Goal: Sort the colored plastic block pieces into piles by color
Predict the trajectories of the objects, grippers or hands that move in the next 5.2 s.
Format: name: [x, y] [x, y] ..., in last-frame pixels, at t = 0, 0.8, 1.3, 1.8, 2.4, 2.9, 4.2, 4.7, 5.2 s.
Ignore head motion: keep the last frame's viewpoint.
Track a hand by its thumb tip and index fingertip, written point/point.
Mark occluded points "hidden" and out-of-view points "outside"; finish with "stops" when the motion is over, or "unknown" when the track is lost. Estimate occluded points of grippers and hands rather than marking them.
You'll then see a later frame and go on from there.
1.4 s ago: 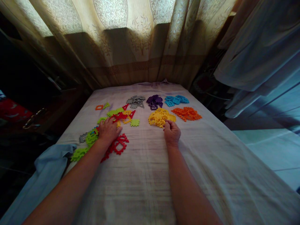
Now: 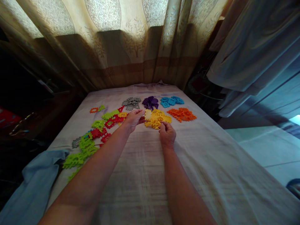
yellow plastic block piece: [122, 124] [122, 124] [123, 123] [134, 123] [151, 119] hidden hidden hidden hidden
yellow plastic block piece: [123, 115] [123, 115] [123, 115] [123, 115] [123, 115] [124, 115] [149, 124] hidden hidden
left hand: [147, 111]/[145, 113] [118, 128]/[121, 125] [120, 127]/[120, 127] [132, 122]/[131, 125] [152, 118]/[152, 116] [124, 118]/[123, 117] [144, 129]/[147, 126] [87, 148]/[87, 142] [92, 146]/[87, 139]
right hand: [162, 124]/[159, 123] [162, 124]/[159, 123] [161, 124]/[159, 123] [161, 124]/[159, 123] [162, 124]/[159, 123] [162, 124]/[159, 123] [167, 123]/[164, 122] [162, 125]/[160, 123] [145, 134]/[143, 131]

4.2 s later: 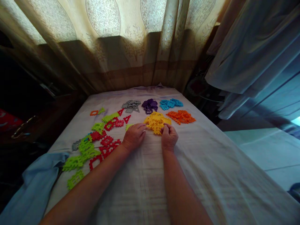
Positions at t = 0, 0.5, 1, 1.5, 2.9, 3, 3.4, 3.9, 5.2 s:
orange square frame piece: [94, 113] [94, 113] [94, 113] [94, 113] [94, 115] [94, 116] [100, 123] hidden [106, 130]
blue plastic block piece: [89, 137] [89, 137] [89, 137] [89, 137] [89, 137] [89, 137] [89, 137] [89, 137] [153, 107]
solid lime green square piece: [128, 127] [128, 127] [128, 127] [129, 127] hidden hidden hidden [135, 132] [135, 132]
left hand: [143, 132]/[147, 129] [86, 150]/[87, 145] [92, 148]/[87, 142] [86, 145]/[84, 141] [74, 149]/[78, 142] [73, 150]/[77, 142] [83, 146]/[83, 141] [84, 147]/[88, 144] [85, 146]/[87, 147]
right hand: [166, 125]/[163, 124] [161, 127]/[159, 125] [144, 136]/[142, 134] [120, 124]/[125, 120] [90, 118]/[91, 113] [91, 119]/[93, 116] [99, 127]/[101, 125] [97, 136]/[96, 132] [153, 105]/[154, 102]

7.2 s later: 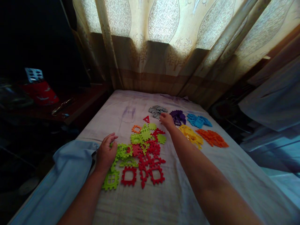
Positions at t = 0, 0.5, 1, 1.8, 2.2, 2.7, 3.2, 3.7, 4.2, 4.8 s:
orange square frame piece: [136, 129] [136, 129] [136, 129] [131, 131] [130, 129] [189, 123] [214, 142] hidden hidden hidden
red triangle piece: [146, 119] [141, 121] [142, 126] stops
red frame piece with rounded opening: [157, 175] [157, 175] [157, 175] [157, 175] [157, 175] [157, 175] [157, 175] [156, 175] [156, 168] [180, 161]
left hand: [115, 141]/[117, 138] [115, 142]/[117, 138] [114, 141]/[117, 137] [114, 142]/[115, 138] [116, 142]/[116, 138] [116, 142]/[116, 139] [116, 142]/[116, 138] [124, 155]/[119, 144] [145, 172]/[144, 157] [142, 175]/[143, 167]
right hand: [158, 116]/[156, 114] [143, 124]/[140, 123] [155, 135]/[152, 131] [132, 134]/[134, 132] [130, 132]/[133, 129] [187, 128]/[187, 129] [212, 142]/[211, 140] [165, 187]/[162, 171] [158, 188]/[157, 185] [183, 169]/[181, 168]

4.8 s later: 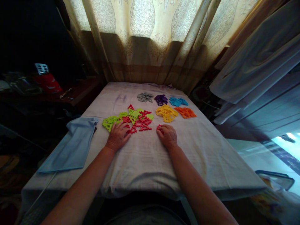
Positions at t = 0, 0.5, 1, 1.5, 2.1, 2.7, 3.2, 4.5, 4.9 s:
red patterned square piece: hidden hidden hidden [147, 121] [147, 121] [145, 121] [144, 121] [160, 128] [161, 129]
small red block piece: [145, 128] [145, 128] [144, 128] [162, 125] [161, 127] hidden hidden hidden hidden
left hand: [130, 134]/[131, 131] [129, 134]/[129, 132] [125, 128]/[125, 129] [123, 126]/[122, 127] [122, 126]/[122, 127] [123, 126]/[123, 127] [123, 125]/[123, 127] [123, 126]/[122, 127] [126, 129]/[126, 128]
right hand: [158, 129]/[158, 130] [150, 131]/[147, 128] [148, 129]/[146, 129] [163, 126]/[162, 127] [161, 127]/[161, 127] [142, 122]/[143, 118] [143, 121]/[142, 119] [161, 130]/[162, 126] [161, 129]/[161, 125]

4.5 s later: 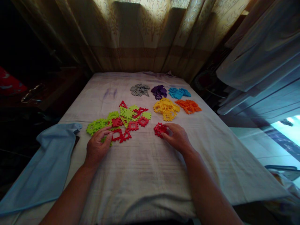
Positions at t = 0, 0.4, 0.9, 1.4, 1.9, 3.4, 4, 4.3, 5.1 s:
red triangle piece: [127, 136] [127, 136] [127, 136] [127, 136] [125, 133] [151, 133] [151, 133] hidden hidden
red patterned square piece: [143, 121] [143, 121] [143, 121] [143, 121] [143, 121] [143, 121] [145, 121] [149, 132] [150, 133]
left hand: [111, 134]/[112, 134] [116, 137]/[116, 135] [124, 141]/[123, 135] [124, 140]/[123, 135] [123, 138]/[124, 134] [143, 125]/[141, 118] [146, 127]/[143, 117] [149, 137]/[147, 126] [135, 130]/[132, 122]
right hand: [161, 132]/[161, 127] [160, 132]/[160, 126] [167, 127]/[164, 124] [177, 116]/[175, 117] [185, 113]/[183, 113] [180, 114]/[178, 114] stops

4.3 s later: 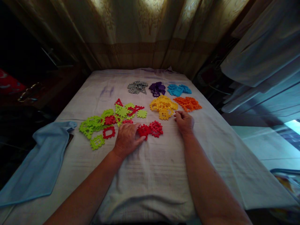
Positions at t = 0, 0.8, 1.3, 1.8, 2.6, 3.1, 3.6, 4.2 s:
red square frame piece: [109, 133] [109, 133] [109, 133] [109, 133] [110, 131] [111, 130] [140, 128] hidden
red patterned square piece: [127, 122] [127, 122] [129, 125] [153, 139] stops
left hand: [143, 136]/[140, 125] [129, 129]/[127, 121] [129, 129]/[129, 122] [153, 144]/[155, 134] [127, 130]/[127, 127] [113, 135]/[112, 134] [142, 134]/[140, 133] [137, 128]/[136, 127]

